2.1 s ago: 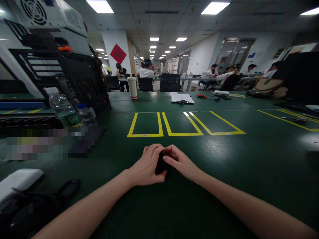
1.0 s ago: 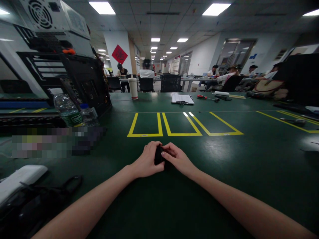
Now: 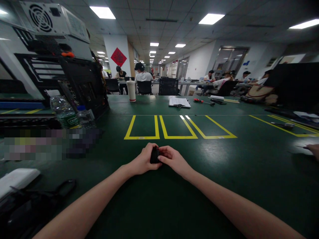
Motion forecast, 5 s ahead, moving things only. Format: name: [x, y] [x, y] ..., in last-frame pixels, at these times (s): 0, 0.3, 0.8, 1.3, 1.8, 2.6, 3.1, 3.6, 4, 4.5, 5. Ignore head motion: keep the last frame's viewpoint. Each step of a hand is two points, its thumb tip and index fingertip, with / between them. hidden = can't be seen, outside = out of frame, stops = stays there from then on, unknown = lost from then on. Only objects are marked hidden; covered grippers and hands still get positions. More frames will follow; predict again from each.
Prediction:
left hand: [160, 165]/[160, 149] [159, 165]/[162, 148] [161, 172]/[163, 146] [160, 168]/[163, 150] [159, 166]/[162, 149] [159, 163]/[162, 147] stops

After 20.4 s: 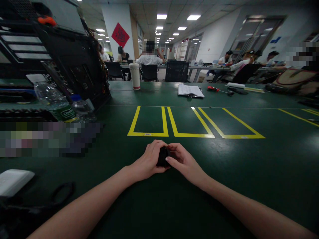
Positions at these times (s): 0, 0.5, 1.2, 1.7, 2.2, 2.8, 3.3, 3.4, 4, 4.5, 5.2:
small black device: [163, 157] [164, 154] [163, 156] [165, 156] [158, 189] [159, 202] [159, 206] [157, 207] [159, 204] [158, 207] [157, 214]
left hand: [167, 168]/[171, 147] [168, 167]/[168, 146] [169, 168]/[171, 146] [168, 166]/[169, 148] [166, 203]/[165, 178] [166, 213]/[168, 187] [166, 219]/[169, 191] [166, 218]/[168, 190] [165, 216]/[169, 191] [165, 218]/[169, 192] [165, 220]/[170, 197]
right hand: [169, 158]/[166, 149] [173, 154]/[173, 146] [168, 156]/[167, 152] [168, 159]/[166, 152] [162, 195]/[161, 180] [164, 212]/[163, 196] [165, 215]/[165, 198] [165, 223]/[165, 202] [162, 209]/[163, 192] [162, 218]/[165, 204] [161, 232]/[165, 212]

